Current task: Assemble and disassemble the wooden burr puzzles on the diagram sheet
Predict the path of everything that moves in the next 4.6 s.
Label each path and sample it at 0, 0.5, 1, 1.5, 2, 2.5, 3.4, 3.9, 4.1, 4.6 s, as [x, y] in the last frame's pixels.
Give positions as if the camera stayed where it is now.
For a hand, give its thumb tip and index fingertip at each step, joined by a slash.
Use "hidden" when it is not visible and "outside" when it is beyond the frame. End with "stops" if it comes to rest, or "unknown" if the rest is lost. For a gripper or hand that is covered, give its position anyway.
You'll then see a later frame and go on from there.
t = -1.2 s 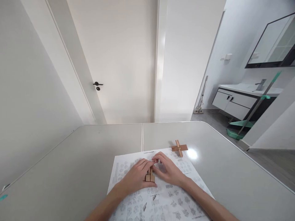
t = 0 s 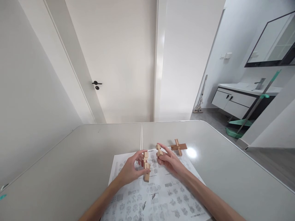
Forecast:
light wooden notched block: [146, 160] [146, 159] [147, 162] [148, 164] [150, 164] [150, 165] [142, 155] [142, 155] [142, 155] [145, 157]
light wooden notched block: [159, 150] [157, 151] [151, 158] [149, 162] [150, 161] [150, 161] [141, 151] [142, 152] [142, 152] [144, 154]
light wooden notched block: [147, 175] [147, 175] [147, 175] [147, 175] [147, 175] [147, 175] [147, 172] [156, 155] [160, 150] [155, 159]
left hand: [150, 171]/[148, 153] [151, 167]/[147, 152] [152, 169]/[149, 154] [152, 173]/[150, 157] [153, 175]/[152, 157] [153, 177]/[151, 159] [147, 159]/[142, 148] [147, 161]/[142, 148] [148, 161]/[143, 149] [150, 164]/[145, 151]
right hand: [160, 157]/[158, 144] [162, 151]/[156, 153] [156, 158]/[149, 156] [153, 164]/[154, 164] [154, 163]/[154, 163] [154, 163]/[154, 163] [149, 184]/[147, 161] [155, 162]/[156, 151] [158, 156]/[161, 145] [160, 153]/[156, 151]

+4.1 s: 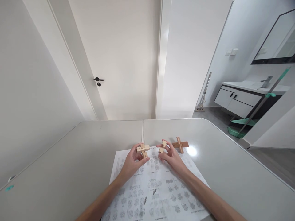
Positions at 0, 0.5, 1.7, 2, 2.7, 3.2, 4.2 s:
light wooden notched block: [144, 151] [146, 154] [148, 156] [149, 158] [150, 160] stops
light wooden notched block: [143, 149] [146, 151] [147, 152] [148, 155] [148, 158] [149, 158] [148, 160]
light wooden notched block: [163, 147] [158, 155] [153, 157] [153, 158] [154, 158] [154, 159] [153, 160]
left hand: [149, 157]/[144, 145] [151, 160]/[146, 147] [152, 163]/[147, 149] [151, 166]/[148, 151] [153, 169]/[151, 155] [153, 167]/[153, 154] [155, 170]/[154, 152]
right hand: [160, 153]/[162, 142] [162, 150]/[157, 147] [155, 156]/[156, 156] [156, 156]/[157, 159] [155, 160]/[156, 162] [154, 162]/[155, 164] [156, 158]/[158, 168]

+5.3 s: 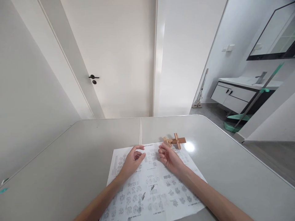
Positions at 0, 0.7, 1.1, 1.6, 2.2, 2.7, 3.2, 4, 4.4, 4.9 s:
brown slotted wooden slat: [177, 141] [177, 141] [177, 141] [177, 141] [179, 137] [182, 134] [153, 150] [146, 154] [146, 158] [142, 159]
brown slotted wooden slat: [177, 138] [177, 138] [177, 138] [177, 138] [179, 135] [182, 131] [152, 146] [148, 149] [145, 155] [143, 158]
brown notched wooden slat: [178, 141] [178, 141] [178, 141] [178, 141] [181, 139] [183, 135] [153, 149] [148, 152] [148, 155] [146, 157]
left hand: [146, 154]/[145, 150] [145, 153]/[146, 153] [146, 153]/[146, 155] [146, 153]/[146, 155] [145, 154]/[145, 156] [145, 154]/[145, 156] [143, 152]/[145, 149] [142, 151]/[144, 154] [153, 176]/[144, 143] [151, 169]/[147, 147]
right hand: [162, 143]/[162, 148] [167, 139]/[167, 148] [177, 135]/[176, 145] [177, 134]/[175, 143] [177, 134]/[173, 137] [178, 133]/[174, 139] [152, 157]/[160, 164] [153, 154]/[154, 156] [152, 158]/[154, 160] [156, 150]/[153, 155]

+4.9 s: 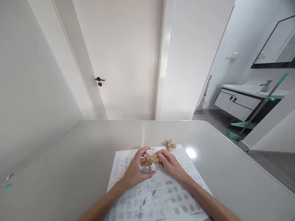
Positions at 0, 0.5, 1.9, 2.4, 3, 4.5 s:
brown slotted wooden slat: [149, 161] [149, 164] [148, 159] [148, 159] [145, 154] [129, 150]
left hand: [154, 172]/[151, 150] [156, 182]/[151, 150] [151, 167]/[148, 150] [151, 168]/[147, 152] [148, 162]/[143, 148] [133, 150]/[129, 146]
right hand: [159, 154]/[156, 158] [156, 158]/[159, 166] [158, 154]/[155, 153] [157, 155]/[156, 159] [155, 155]/[155, 158] [156, 154]/[157, 158]

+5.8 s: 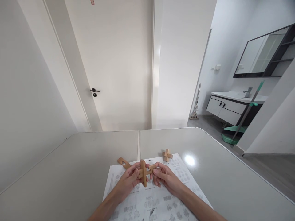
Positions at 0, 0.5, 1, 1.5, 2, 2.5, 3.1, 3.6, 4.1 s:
left hand: [139, 168]/[148, 165] [139, 167]/[148, 165] [139, 166]/[145, 164] [139, 167]/[144, 162] stops

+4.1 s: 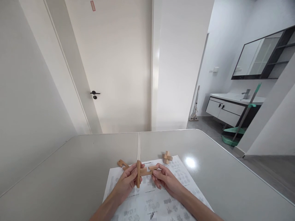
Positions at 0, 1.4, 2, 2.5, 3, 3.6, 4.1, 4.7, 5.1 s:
brown slotted wooden slat: [139, 174] [133, 167] [134, 168] [128, 164] hidden hidden hidden [121, 175] [123, 165]
brown notched wooden slat: [148, 171] [149, 169] [149, 168] [149, 168] [149, 169] [150, 171] [149, 174] [149, 175] [150, 178]
left hand: [138, 168]/[143, 164] [133, 164]/[134, 155] [134, 164]/[136, 159] [131, 161]/[132, 158] [121, 159]/[124, 155] [116, 160]/[118, 156] [113, 163]/[113, 165] [117, 162]/[118, 161] [126, 163]/[127, 160]
right hand: [155, 170]/[157, 174] [155, 170]/[159, 174] [155, 170]/[158, 174] [155, 170]/[158, 174] [155, 169]/[159, 174] [154, 171]/[162, 176] [153, 175]/[158, 182] [152, 178]/[159, 185] [150, 187]/[157, 185]

